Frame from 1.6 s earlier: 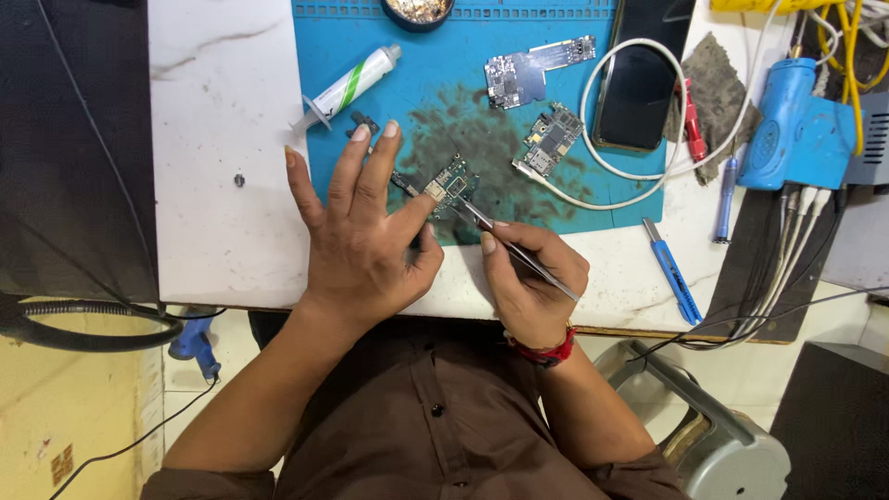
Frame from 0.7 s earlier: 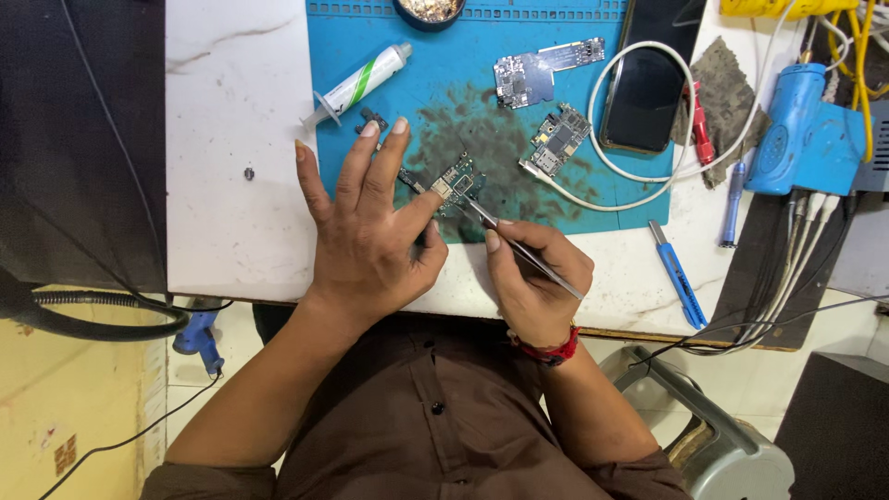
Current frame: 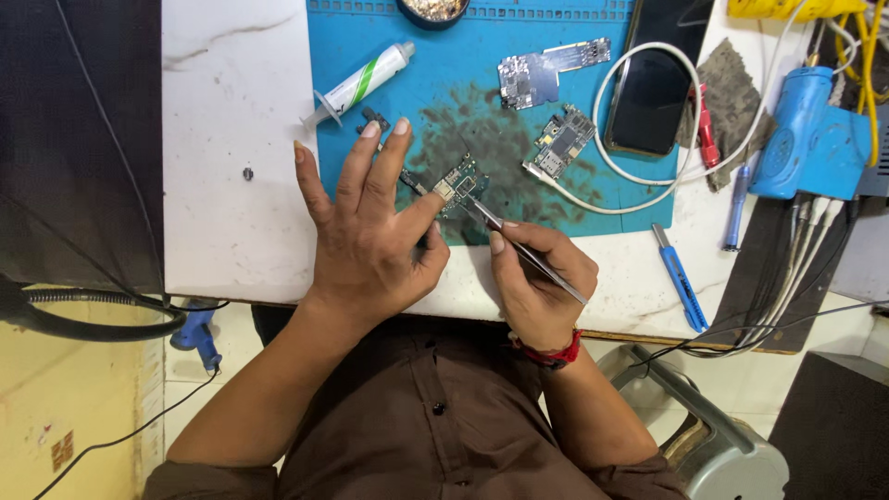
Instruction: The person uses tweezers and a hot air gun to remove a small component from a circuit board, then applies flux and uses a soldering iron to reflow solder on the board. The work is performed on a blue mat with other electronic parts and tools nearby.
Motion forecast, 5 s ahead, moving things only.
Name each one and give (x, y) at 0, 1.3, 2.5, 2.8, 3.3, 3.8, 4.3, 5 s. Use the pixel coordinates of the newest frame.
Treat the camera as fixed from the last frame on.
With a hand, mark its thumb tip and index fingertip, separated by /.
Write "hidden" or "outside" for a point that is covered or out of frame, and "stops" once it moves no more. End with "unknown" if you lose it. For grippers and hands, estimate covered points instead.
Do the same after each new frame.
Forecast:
metal tweezers: (528, 251) (526, 253) (524, 254) (521, 255) (524, 252) (523, 252) (522, 251) (590, 253)
left hand: (437, 223)/(436, 203) (434, 223)/(437, 204) (436, 222)/(437, 201) (435, 221)/(436, 204) (435, 221)/(435, 202) (436, 220)/(437, 200) (435, 221)/(436, 200) (456, 261)/(428, 257)
right hand: (499, 237)/(508, 225) (500, 239)/(508, 229) (497, 239)/(503, 228) (492, 242)/(500, 229) (498, 238)/(506, 225) (497, 239)/(503, 227) (496, 238)/(504, 228) (571, 246)/(580, 227)

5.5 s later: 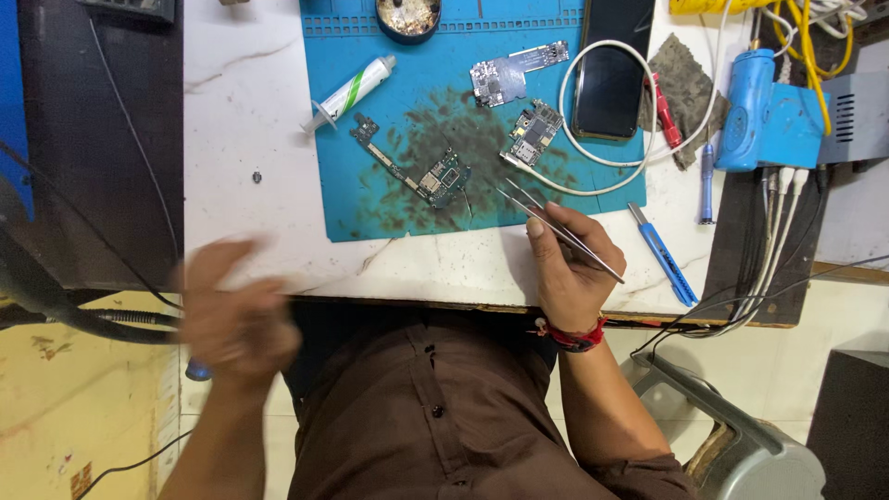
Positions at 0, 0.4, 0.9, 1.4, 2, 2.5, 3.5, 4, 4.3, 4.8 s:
metal tweezers: (563, 232) (565, 236) (417, 311) (373, 266) (605, 233) (589, 227) (516, 225) stops
black and yellow hot air gun: hidden (3, 275) (219, 190) (374, 251) (259, 238) (360, 50) (365, 47) stops
left hand: (268, 286)/(278, 275) (41, 299)/outside (221, 319)/(170, 302) (377, 380)/(377, 357) (252, 226)/(225, 210) outside/(377, 17) outside/(393, 40) outside/(398, 44) stops
right hand: (534, 226)/(550, 207) (539, 227)/(553, 209) (397, 330)/(397, 333) (362, 279)/(340, 259) (612, 270)/(615, 190) (565, 206)/(564, 192) (483, 208)/(492, 193) stops

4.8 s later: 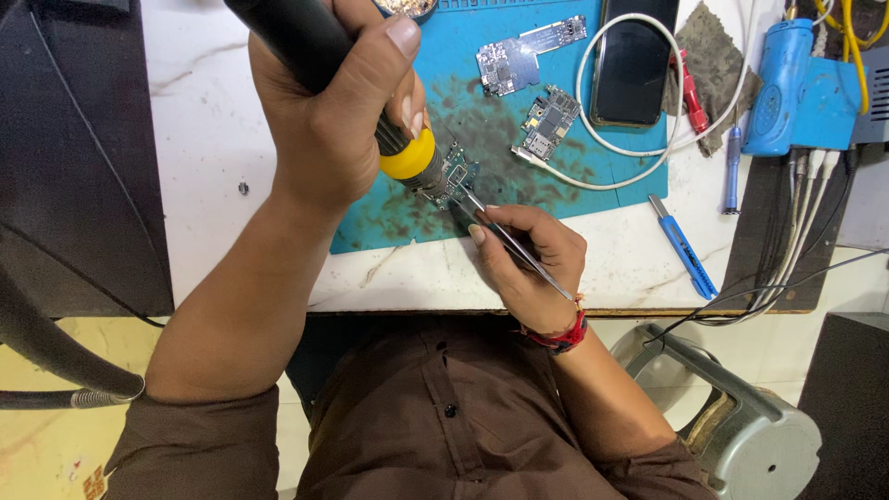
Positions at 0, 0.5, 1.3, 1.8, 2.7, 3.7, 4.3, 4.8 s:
metal tweezers: (517, 246) (516, 246) (594, 231) (580, 230) (579, 231) (524, 242) stops
right hand: (479, 231)/(491, 212) (478, 230)/(491, 211) (562, 227)/(573, 203) (545, 227)/(554, 204) (544, 226)/(553, 206) (491, 234)/(499, 212) stops

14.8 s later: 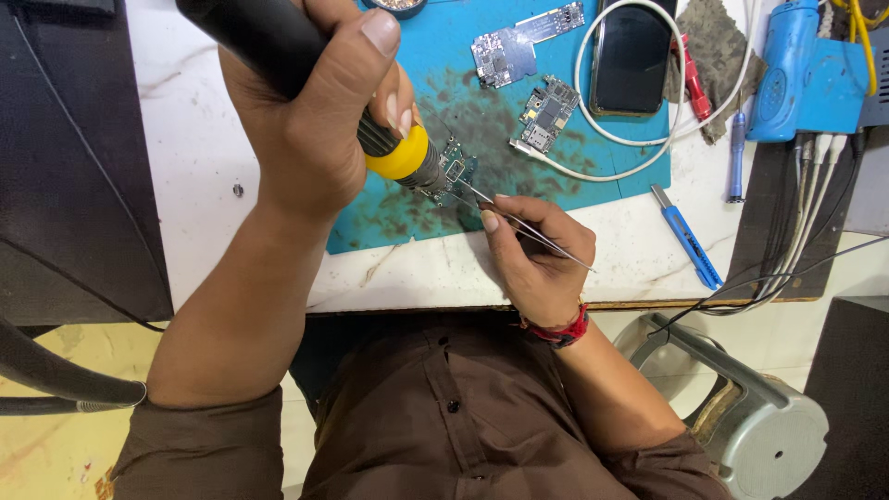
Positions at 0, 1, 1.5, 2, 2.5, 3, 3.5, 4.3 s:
metal tweezers: (524, 228) (524, 228) (524, 226) (530, 221) (537, 232) (537, 238) (536, 239) (545, 232)
black and yellow hot air gun: (326, 93) (328, 93) (329, 91) (329, 87) (47, 344) hidden hidden hidden
white and green flux syringe: hidden hidden hidden hidden (338, 91) (338, 91) (338, 91) (348, 184)
left hand: (384, 33)/(360, 82) (383, 34)/(362, 79) (383, 32)/(362, 78) (379, 24)/(367, 75) outside/(89, 358) outside (109, 316)/(152, 301) (350, 198)/(337, 171)
right hand: (491, 217)/(499, 197) (493, 215)/(500, 197) (492, 215)/(500, 196) (500, 210)/(508, 192) (509, 221)/(516, 202) (506, 226)/(513, 207) (506, 230)/(512, 210) (516, 231)/(530, 204)

